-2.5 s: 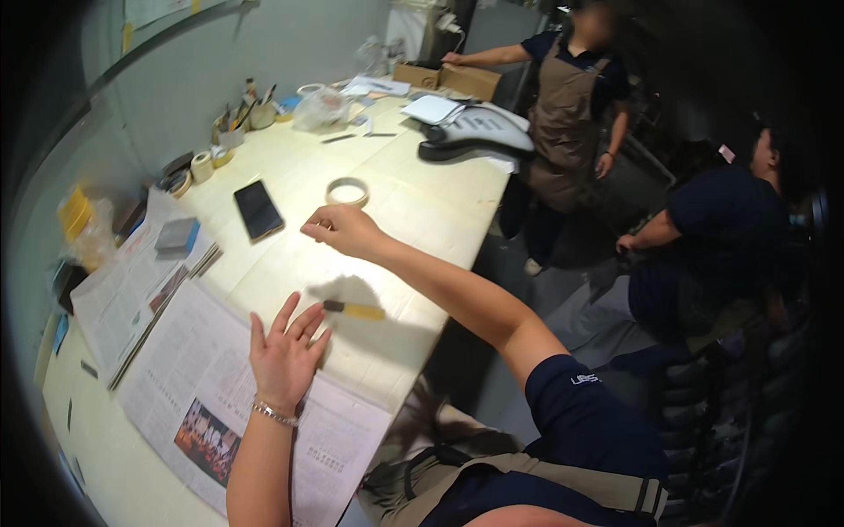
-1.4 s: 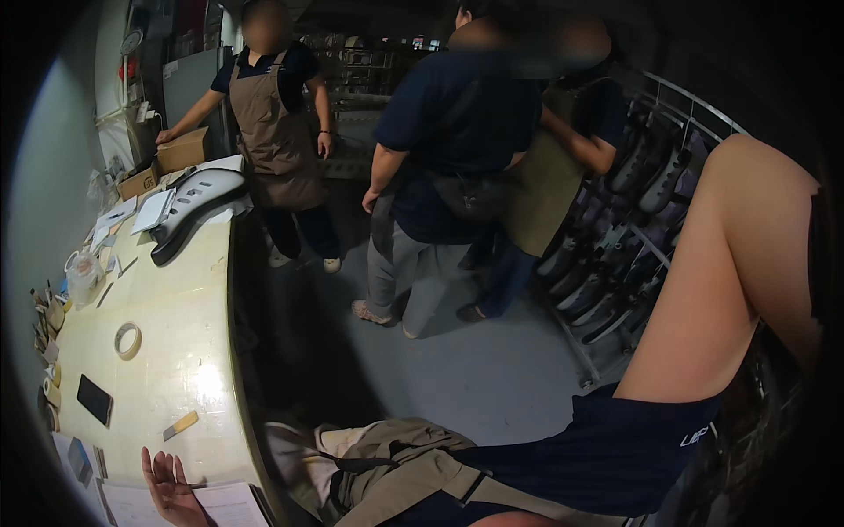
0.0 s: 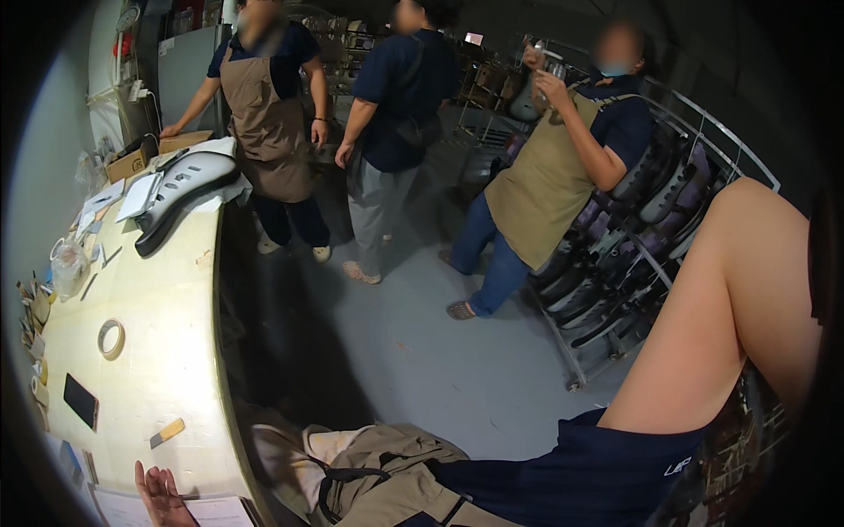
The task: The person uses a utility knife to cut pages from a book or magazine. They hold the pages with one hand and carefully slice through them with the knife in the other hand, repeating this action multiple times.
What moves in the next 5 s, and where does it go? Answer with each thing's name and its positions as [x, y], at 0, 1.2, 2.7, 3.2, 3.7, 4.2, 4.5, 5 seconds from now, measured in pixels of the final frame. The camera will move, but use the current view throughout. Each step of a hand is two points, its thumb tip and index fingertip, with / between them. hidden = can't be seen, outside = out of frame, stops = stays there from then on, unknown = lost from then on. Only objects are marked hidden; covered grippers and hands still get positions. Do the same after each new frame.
yellow-handled utility knife: [167, 433] [167, 433] [167, 433] [171, 433] [255, 452] [260, 449] [264, 445] [268, 447]
folded newspaper stack with color photo: [178, 514] [178, 514] [178, 514] outside stops
left hand: [143, 496]/[141, 464] [145, 501]/[141, 468] [162, 487]/[164, 474] [246, 511]/[226, 491] [235, 494]/[220, 489] [222, 487]/[219, 494] [215, 487]/[217, 497] [223, 484]/[218, 495]
right hand: [629, 85]/[630, 100] [589, 76]/[591, 86] [190, 197]/[177, 169] [180, 437]/[179, 422] [253, 461]/[251, 461] [257, 459]/[255, 460] [261, 454]/[260, 456] [265, 455]/[262, 457]

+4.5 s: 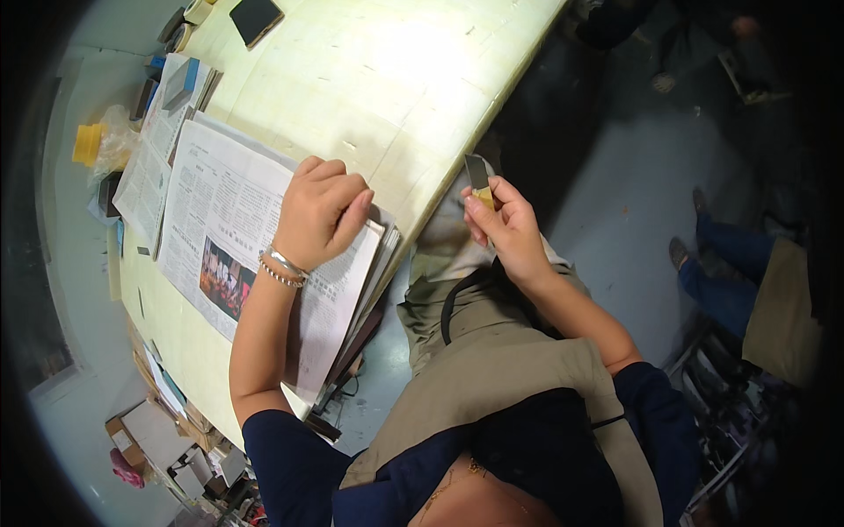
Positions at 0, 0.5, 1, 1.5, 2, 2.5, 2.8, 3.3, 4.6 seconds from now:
yellow-handled utility knife: [484, 194] [483, 197] [479, 199] [467, 211] [465, 232] [458, 228] [459, 209] [464, 210] [461, 216]
folded newspaper stack with color photo: [264, 248] [263, 249] [263, 248] [264, 251] [260, 252] [260, 244] [256, 228] [258, 215] [252, 226]
left hand: [368, 191]/[357, 203] [381, 192]/[361, 201] [387, 200]/[359, 205] [396, 199]/[374, 202] [384, 196]/[369, 211] [380, 198]/[370, 208] [376, 165]/[368, 183] [383, 152]/[366, 170] [338, 195]/[331, 177]
right hand: [469, 200]/[461, 196] [469, 202]/[462, 198] [465, 204]/[458, 201] [454, 218]/[448, 214] [450, 240]/[444, 234] [443, 231]/[445, 236] [445, 210]/[448, 221] [447, 212]/[449, 220] [446, 219]/[450, 228]

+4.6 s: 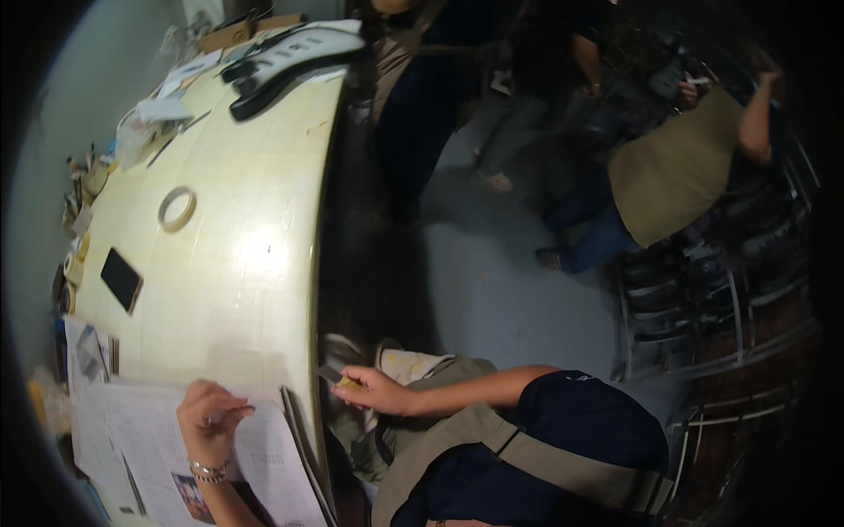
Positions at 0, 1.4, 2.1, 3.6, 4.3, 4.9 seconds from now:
yellow-handled utility knife: [346, 382] [309, 347] [311, 348] [303, 356] [302, 351] [302, 327]
folded newspaper stack with color photo: [204, 458] [216, 463] [217, 456] stops
left hand: [251, 412]/[239, 401] [269, 404]/[263, 397] [259, 415]/[252, 411] [246, 416]/[257, 411] [252, 412]/[257, 410] [252, 413]/[257, 413]
right hand: [335, 390]/[343, 395] [312, 337]/[306, 334] [313, 338]/[308, 336] [305, 348]/[300, 343] [305, 342]/[300, 337] [312, 322]/[301, 326]

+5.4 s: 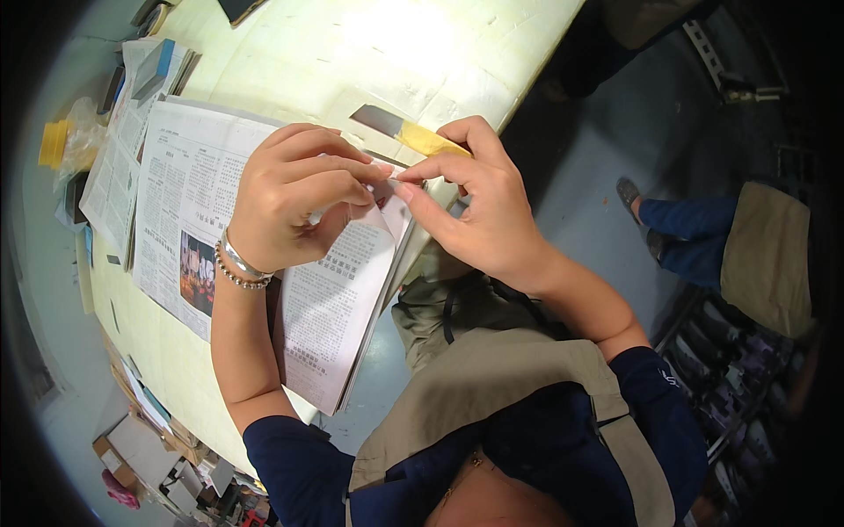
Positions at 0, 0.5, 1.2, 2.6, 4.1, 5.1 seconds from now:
yellow-handled utility knife: [413, 136] [412, 143] [416, 142] [441, 146] [420, 240] [365, 397]
folded newspaper stack with color photo: [266, 241] [262, 240] [263, 240] [268, 239] [264, 268] [263, 281]
left hand: [341, 194]/[355, 200] [348, 201]/[355, 197] [346, 199]/[356, 204] [367, 205]/[379, 194] [393, 192]/[388, 178] [365, 167]/[360, 149]
right hand: [411, 194]/[415, 180] [406, 188]/[418, 179] [401, 188]/[414, 181] [434, 128]/[439, 133] [427, 224]/[427, 221] [366, 395]/[364, 387]

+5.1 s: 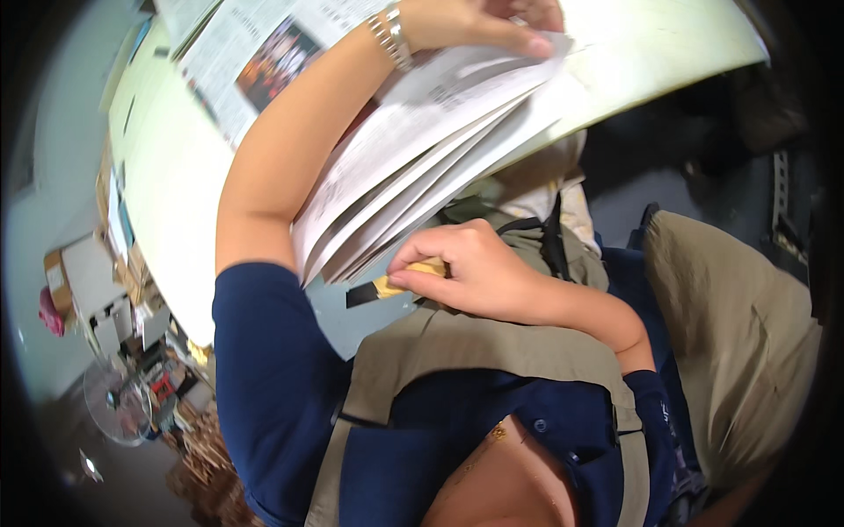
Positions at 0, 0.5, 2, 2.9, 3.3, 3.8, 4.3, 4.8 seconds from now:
yellow-handled utility knife: [393, 283] [616, 146] [611, 125] [591, 63] [590, 63] [590, 66] [585, 65] [619, 74]
folded newspaper stack with color photo: [356, 99] [399, 66] [414, 57] [409, 52] [402, 51] [405, 52] [408, 55] [418, 53]
left hand: [539, 52]/[543, 36] [503, 89]/[517, 91] [525, 80]/[537, 74] [517, 76]/[533, 74] [503, 76]/[522, 74] [505, 80]/[519, 75] [508, 81]/[527, 75] [509, 82]/[532, 76]
right hand: [397, 280]/[396, 272] [635, 155]/[632, 150] [627, 135]/[628, 127] [542, 94]/[548, 89] [541, 94]/[546, 94] [537, 94]/[541, 92] [534, 95]/[542, 96] [620, 94]/[616, 62]

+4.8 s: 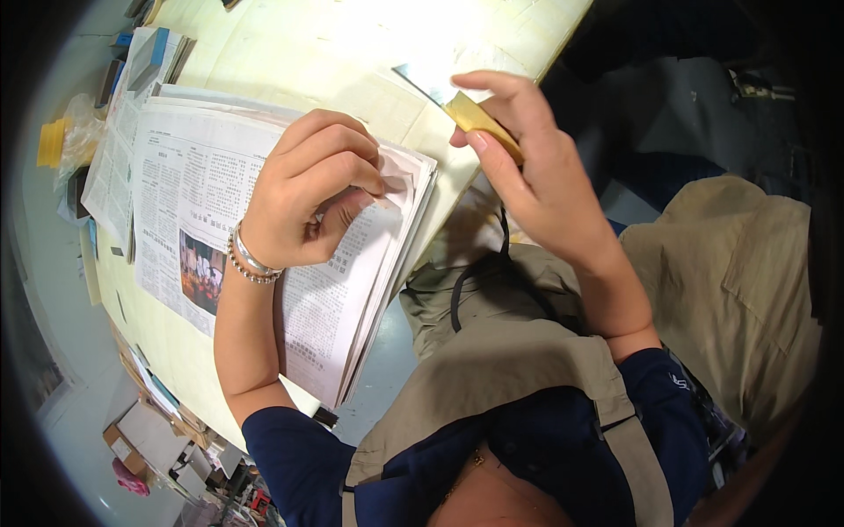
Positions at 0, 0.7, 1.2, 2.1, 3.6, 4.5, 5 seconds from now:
yellow-handled utility knife: [463, 112] [452, 127] [445, 149] [406, 250] [493, 164] [494, 154] [495, 125]
folded newspaper stack with color photo: [269, 240] [269, 241] [266, 242] [264, 274] [266, 250] [270, 239] [270, 239]
left hand: [363, 196]/[372, 188] [361, 191]/[369, 186] [369, 188]/[371, 182] [367, 166]/[380, 165] [379, 218]/[375, 201] [376, 215]/[366, 193] [357, 205]/[360, 194]
right hand: [475, 134]/[454, 99] [446, 110]/[451, 113] [433, 137]/[442, 142] [408, 240]/[410, 239] [517, 158]/[507, 152] [516, 148]/[507, 143] [518, 143]/[498, 132]

